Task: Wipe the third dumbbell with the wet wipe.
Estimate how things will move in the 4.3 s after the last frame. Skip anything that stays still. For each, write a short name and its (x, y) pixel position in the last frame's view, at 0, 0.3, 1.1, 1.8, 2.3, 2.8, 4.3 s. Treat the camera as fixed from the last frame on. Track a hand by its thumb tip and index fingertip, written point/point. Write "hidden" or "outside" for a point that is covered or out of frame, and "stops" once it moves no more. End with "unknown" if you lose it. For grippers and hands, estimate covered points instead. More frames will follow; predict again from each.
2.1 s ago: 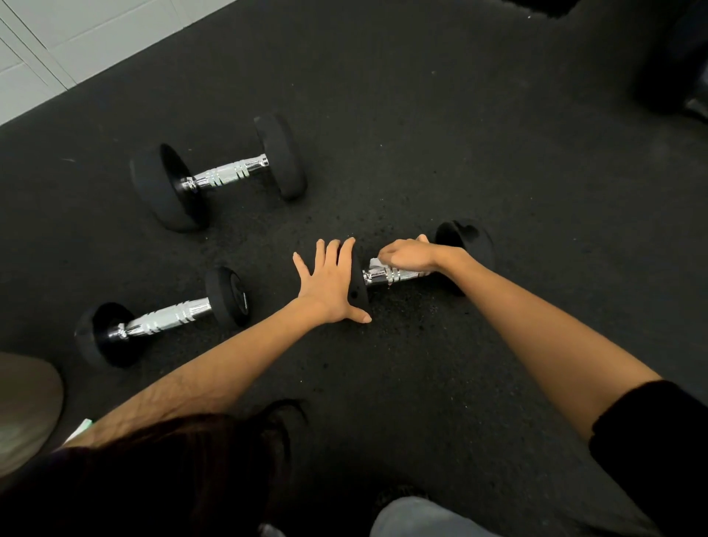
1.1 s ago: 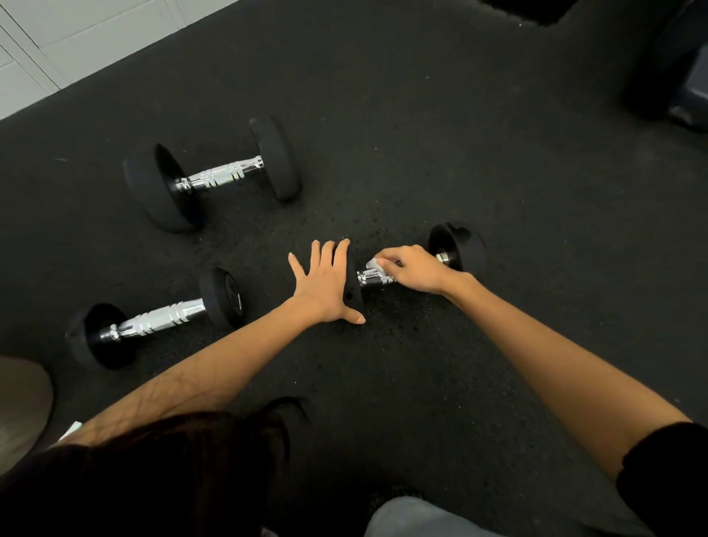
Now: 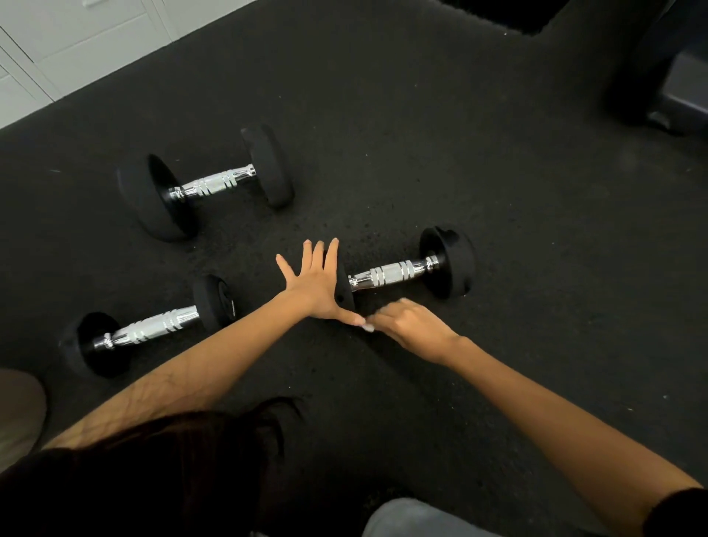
white wet wipe: (368, 327) (392, 272) (421, 249) (403, 269) (417, 270) (425, 264) (430, 257)
left hand: (363, 319)/(332, 236) (362, 262)/(362, 227) (411, 248)/(417, 240) (376, 291)/(400, 256) (398, 300)/(425, 266) (418, 265)/(419, 244) (427, 255)/(430, 260)
right hand: (381, 328)/(364, 316) (395, 271)/(394, 266) (422, 238)/(417, 215) (439, 227)/(430, 225) (450, 224)/(434, 223) (453, 228)/(437, 218) (453, 226)/(439, 226)

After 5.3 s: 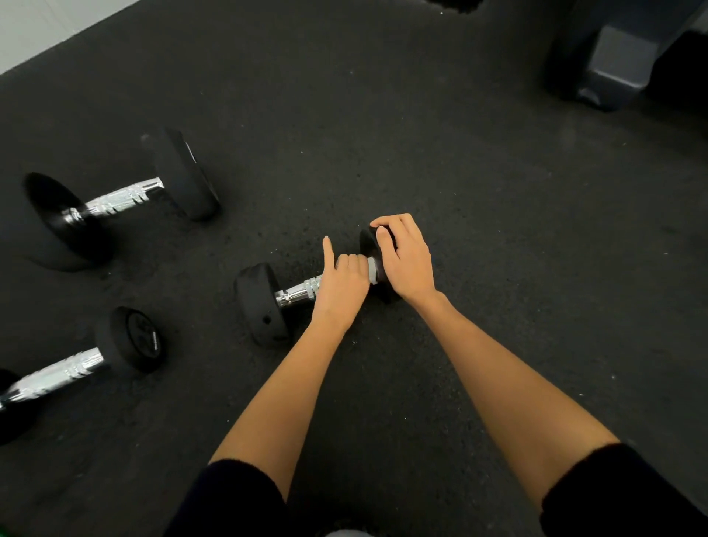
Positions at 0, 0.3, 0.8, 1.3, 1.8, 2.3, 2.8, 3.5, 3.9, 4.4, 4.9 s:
white wet wipe: (371, 270) (362, 275) (367, 263) (372, 268) (358, 265) (352, 276) (338, 268) (358, 272) (361, 265) (349, 275) (351, 269)
left hand: (348, 285)/(348, 281) (331, 283)/(339, 269) (365, 270)/(356, 254) (368, 282)/(362, 263) (350, 263)/(347, 271) (330, 297)/(345, 258) (330, 281)/(324, 261) (335, 299)/(361, 265) (343, 292)/(376, 265) (327, 293)/(349, 258) (340, 255)/(338, 261)
right hand: (385, 228)/(374, 228) (384, 228)/(374, 226) (382, 228)/(373, 226) (381, 229)/(374, 227) (382, 229)/(374, 227) (378, 229)/(372, 231) (373, 232)/(371, 226) (365, 236)/(368, 223) stops

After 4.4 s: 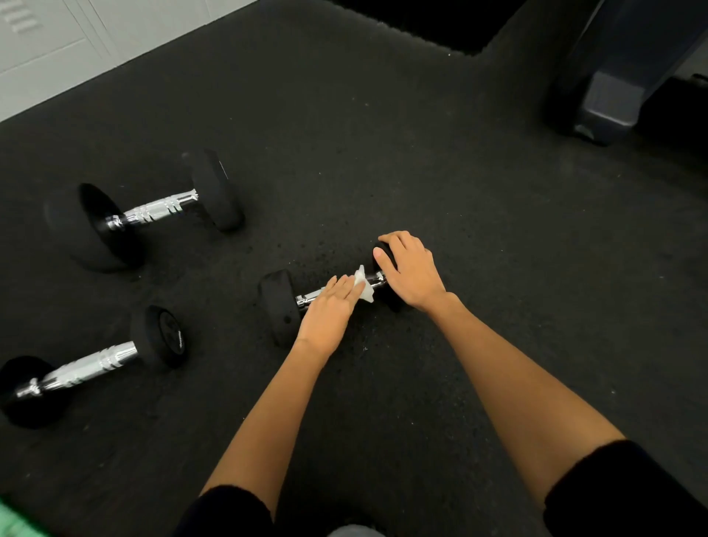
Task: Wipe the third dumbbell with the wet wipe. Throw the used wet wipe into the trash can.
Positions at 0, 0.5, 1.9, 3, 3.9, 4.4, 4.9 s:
white wet wipe: (363, 285) (365, 279) (368, 280) (369, 272) (304, 262) (259, 255) outside
left hand: (342, 300)/(364, 269) (356, 266)/(353, 272) (358, 301)/(384, 276) (354, 289)/(371, 259) (298, 305)/(305, 297) (262, 260)/(255, 237) outside
right hand: (379, 249)/(381, 239) (379, 248)/(382, 239) (378, 246)/(381, 240) (377, 245)/(380, 237) (381, 246)/(380, 240) (323, 225)/(326, 207) outside

